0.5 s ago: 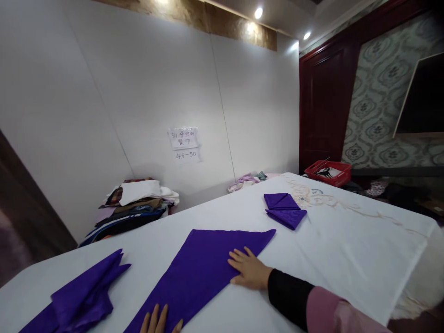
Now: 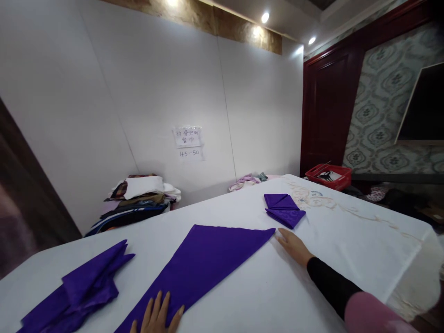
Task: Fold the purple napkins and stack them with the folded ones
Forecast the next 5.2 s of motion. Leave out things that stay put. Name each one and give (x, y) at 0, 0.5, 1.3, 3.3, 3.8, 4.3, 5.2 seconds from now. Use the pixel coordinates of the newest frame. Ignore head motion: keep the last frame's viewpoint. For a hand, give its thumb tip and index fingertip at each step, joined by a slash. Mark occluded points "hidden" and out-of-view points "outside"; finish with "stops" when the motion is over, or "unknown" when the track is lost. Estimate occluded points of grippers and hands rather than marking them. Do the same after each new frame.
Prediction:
purple cloth napkin: (201, 263) (198, 267) (204, 270) (213, 264) (211, 265) (210, 267) (209, 270)
right hand: (276, 236)/(276, 230) (267, 229)/(269, 234) (266, 230)/(267, 225) (266, 264)/(260, 253) unknown

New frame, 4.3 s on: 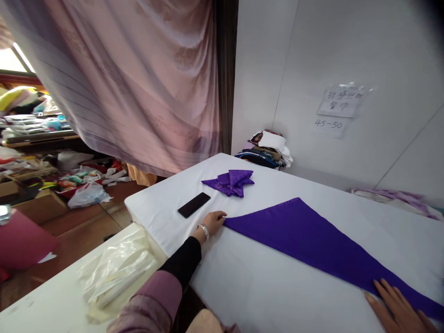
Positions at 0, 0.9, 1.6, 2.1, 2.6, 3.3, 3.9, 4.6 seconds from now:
purple cloth napkin: (305, 235) (304, 237) (294, 227) stops
left hand: (224, 218)/(227, 216) (216, 219)/(221, 213) (262, 232)/(256, 216) (252, 228)/(257, 221) (249, 228)/(257, 223) (258, 228)/(256, 214) unknown

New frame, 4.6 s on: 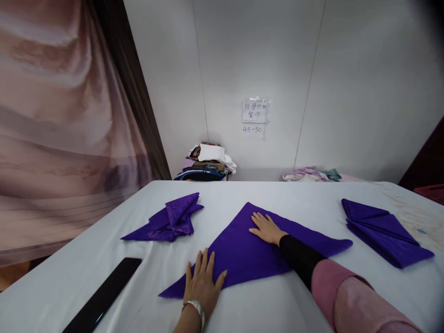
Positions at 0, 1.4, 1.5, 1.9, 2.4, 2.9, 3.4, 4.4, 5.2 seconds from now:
right hand: (249, 230)/(251, 217) (253, 206)/(252, 206) (253, 207)/(252, 207) (254, 206)/(252, 206) (255, 205)/(253, 206) (254, 206)/(252, 202) (245, 215)/(246, 206) (337, 241)/(338, 232) (339, 263)/(329, 253)

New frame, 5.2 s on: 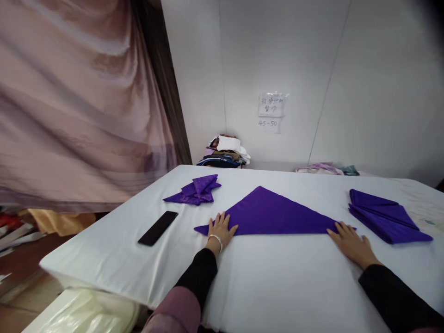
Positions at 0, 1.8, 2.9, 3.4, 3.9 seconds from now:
right hand: (332, 236)/(326, 229) (355, 223)/(351, 226) (347, 223)/(354, 230) unknown

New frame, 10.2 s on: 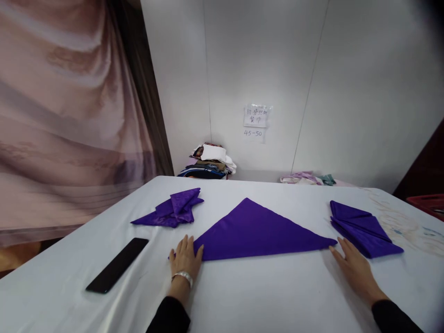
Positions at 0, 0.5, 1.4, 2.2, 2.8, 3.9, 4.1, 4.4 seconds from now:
purple cloth napkin: (250, 232) (250, 235) (273, 226) (279, 239) (273, 234) (272, 238) stops
left hand: (200, 246)/(193, 238) (190, 246)/(186, 251) (298, 237)/(297, 219) (252, 206)/(255, 199) (248, 199)/(250, 200) (244, 205)/(242, 207) stops
right hand: (331, 249)/(335, 239) (281, 257)/(278, 243) (293, 231)/(287, 231) (309, 233)/(303, 232) (312, 231)/(306, 233) (320, 222)/(321, 226) (320, 224)/(323, 228) (324, 227)/(324, 228)

